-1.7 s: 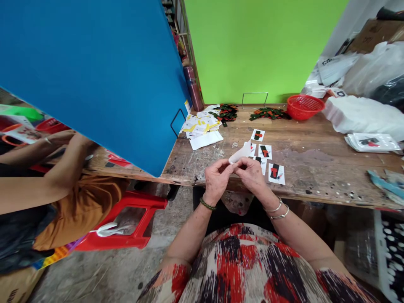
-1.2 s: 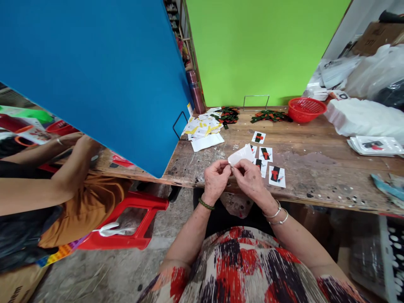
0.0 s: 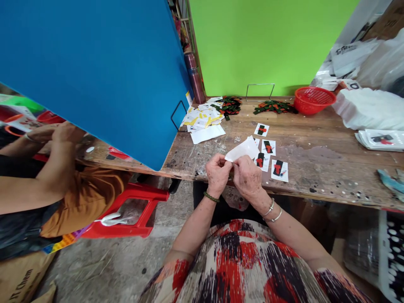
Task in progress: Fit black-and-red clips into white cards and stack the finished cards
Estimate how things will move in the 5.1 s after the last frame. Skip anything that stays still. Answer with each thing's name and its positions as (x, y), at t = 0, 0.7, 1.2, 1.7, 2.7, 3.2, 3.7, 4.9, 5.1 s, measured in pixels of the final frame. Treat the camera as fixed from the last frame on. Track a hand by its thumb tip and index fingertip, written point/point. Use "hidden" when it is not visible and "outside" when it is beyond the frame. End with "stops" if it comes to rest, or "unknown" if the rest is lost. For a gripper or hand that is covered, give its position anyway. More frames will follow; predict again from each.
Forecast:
white translucent packaging pouch: (242, 151) (244, 149) (244, 149) (241, 146) (239, 146) (236, 152) (227, 159) stops
left hand: (231, 162)/(230, 163) (232, 163)/(231, 164) (233, 163)/(232, 166) (237, 160)/(234, 162) (232, 162)/(231, 163) (228, 154)/(220, 148) (230, 155)/(228, 145) (229, 147)/(239, 149) (222, 145)/(235, 148)
right hand: (236, 163)/(234, 166) (238, 161)/(235, 165) (238, 162)/(235, 165) (239, 161)/(237, 161) (239, 159)/(236, 158) (241, 155)/(240, 155) (235, 160)/(241, 159) (244, 162)/(252, 151) (245, 170)/(248, 162)

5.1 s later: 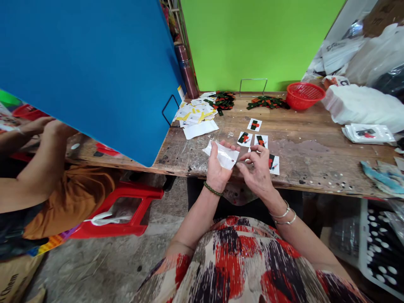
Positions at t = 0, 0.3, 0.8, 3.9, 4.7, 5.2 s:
white translucent packaging pouch: (222, 154) (223, 154) (221, 150) (240, 121) (236, 128) (241, 141)
white card with black-and-red clip: (254, 125) (254, 125) (254, 125) (251, 125) (257, 138) (253, 160)
left hand: (213, 140)/(226, 143) (224, 141)/(235, 147) (222, 138)/(228, 141) (247, 116)/(245, 118) (235, 116)/(242, 118) (241, 129)/(248, 131)
right hand: (237, 164)/(240, 157) (223, 187)/(225, 155) (259, 144)/(257, 141) (250, 124)/(252, 119) (254, 136)/(261, 134) (249, 156)/(258, 148)

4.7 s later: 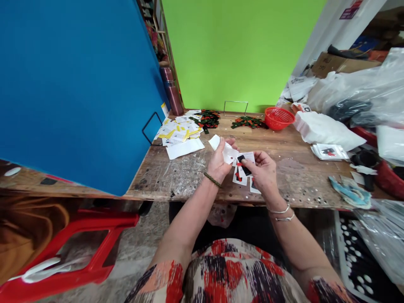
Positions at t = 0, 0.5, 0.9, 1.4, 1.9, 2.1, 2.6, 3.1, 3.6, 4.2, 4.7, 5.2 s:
white translucent packaging pouch: (224, 150) (230, 162) (229, 164) (224, 166) (224, 168) (224, 170) (223, 171) (219, 171) (212, 171) (214, 170) (213, 170) (225, 172)
white card with black-and-red clip: (246, 162) (243, 183) (242, 183) (241, 183) (242, 185) (241, 186) (240, 186) (236, 182) (226, 178) (225, 176) (223, 173) (229, 172)
left hand: (222, 138)/(229, 140) (229, 152)/(236, 153) (228, 157)/(238, 157) (226, 160)/(234, 159) (223, 161)/(232, 157) (224, 163)/(230, 158) (227, 166)/(230, 159) (227, 169)/(225, 161) (220, 171)/(215, 159) (218, 165)/(218, 159) (216, 164)/(220, 161) (220, 165)/(227, 160)
right hand: (242, 160)/(248, 156) (238, 181)/(246, 170) (237, 184)/(243, 170) (235, 182)/(241, 169) (236, 183)/(239, 180) (233, 184)/(238, 181) (232, 183)/(238, 181) (228, 178)/(237, 175) (224, 169)/(228, 162) (224, 175)/(232, 169) (225, 177)/(233, 171) (234, 174)/(239, 176)

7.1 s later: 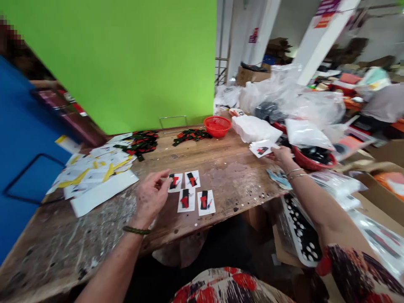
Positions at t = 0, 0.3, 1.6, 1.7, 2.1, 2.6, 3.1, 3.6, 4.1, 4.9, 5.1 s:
white translucent packaging pouch: (104, 193) (104, 193) (104, 193) (104, 194) (128, 218) (133, 217) (149, 204) (146, 224) (145, 228) (146, 224) (149, 219)
white translucent packaging pouch: hidden hidden hidden (104, 195) (127, 217) (127, 225) (110, 200) stops
left hand: (172, 177)/(173, 171) (117, 193)/(118, 186) (99, 194)/(107, 193) (99, 194)/(108, 195) (122, 231)/(132, 230) (130, 225)/(127, 207) (116, 194)/(108, 185) (145, 224)/(142, 207) (160, 245)/(153, 229) (147, 241)/(147, 232) (140, 239)/(146, 229)

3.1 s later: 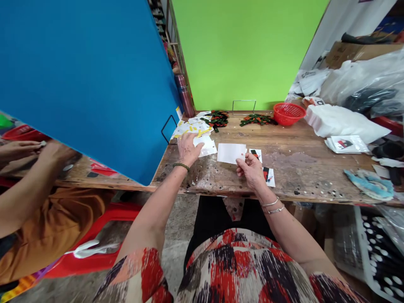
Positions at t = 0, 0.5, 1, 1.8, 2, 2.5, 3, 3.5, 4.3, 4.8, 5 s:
white translucent packaging pouch: (231, 153) (231, 164) (232, 164) (231, 164) (232, 162) (236, 164) (235, 159) (234, 162) (223, 169) (227, 167) (228, 165)
left hand: (206, 144)/(202, 138) (229, 164)/(224, 155) (237, 180)/(235, 169) (230, 175)/(228, 171) (223, 173)/(226, 169) (223, 173)/(226, 173) (225, 170)/(226, 170) (227, 171)/(229, 172) (225, 157)/(227, 155) (228, 157)/(230, 154) (229, 159)/(233, 154)
right hand: (236, 158)/(241, 159) (243, 164)/(245, 167) (231, 169)/(240, 174) (227, 174)/(226, 176) (226, 173)/(224, 173) (231, 173)/(225, 174) (229, 171)/(227, 172) (234, 169)/(229, 165) (228, 168)/(234, 166) (233, 166)/(240, 159) (236, 166)/(243, 160)

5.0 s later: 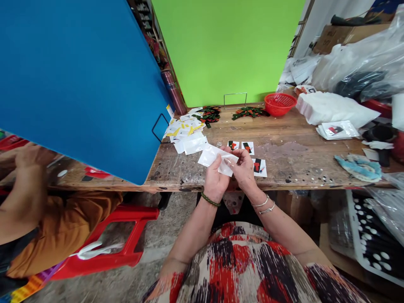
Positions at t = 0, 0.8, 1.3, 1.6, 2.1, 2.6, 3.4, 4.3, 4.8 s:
white card with black-and-red clip: (247, 147) (247, 147) (247, 147) (247, 143) (252, 155) (247, 167) (249, 165) (242, 162) (245, 163)
white translucent packaging pouch: (218, 159) (230, 148) (235, 145) (235, 146) (226, 145) (231, 148) (235, 151) (228, 153) (232, 155)
left hand: (218, 154)/(222, 148) (232, 137)/(236, 142) (237, 136)/(240, 141) (238, 136)/(241, 141) (226, 136)/(233, 138) (230, 139)/(238, 140) (234, 143)/(242, 142) (233, 145)/(238, 145) (238, 150)/(237, 144)
right hand: (226, 160)/(233, 153) (254, 144)/(253, 140) (252, 142)/(252, 143) (246, 148)/(249, 139) (251, 154)/(252, 151) (246, 164)/(250, 162) (248, 164)/(251, 153) (243, 160)/(251, 153) (244, 159)/(248, 158)

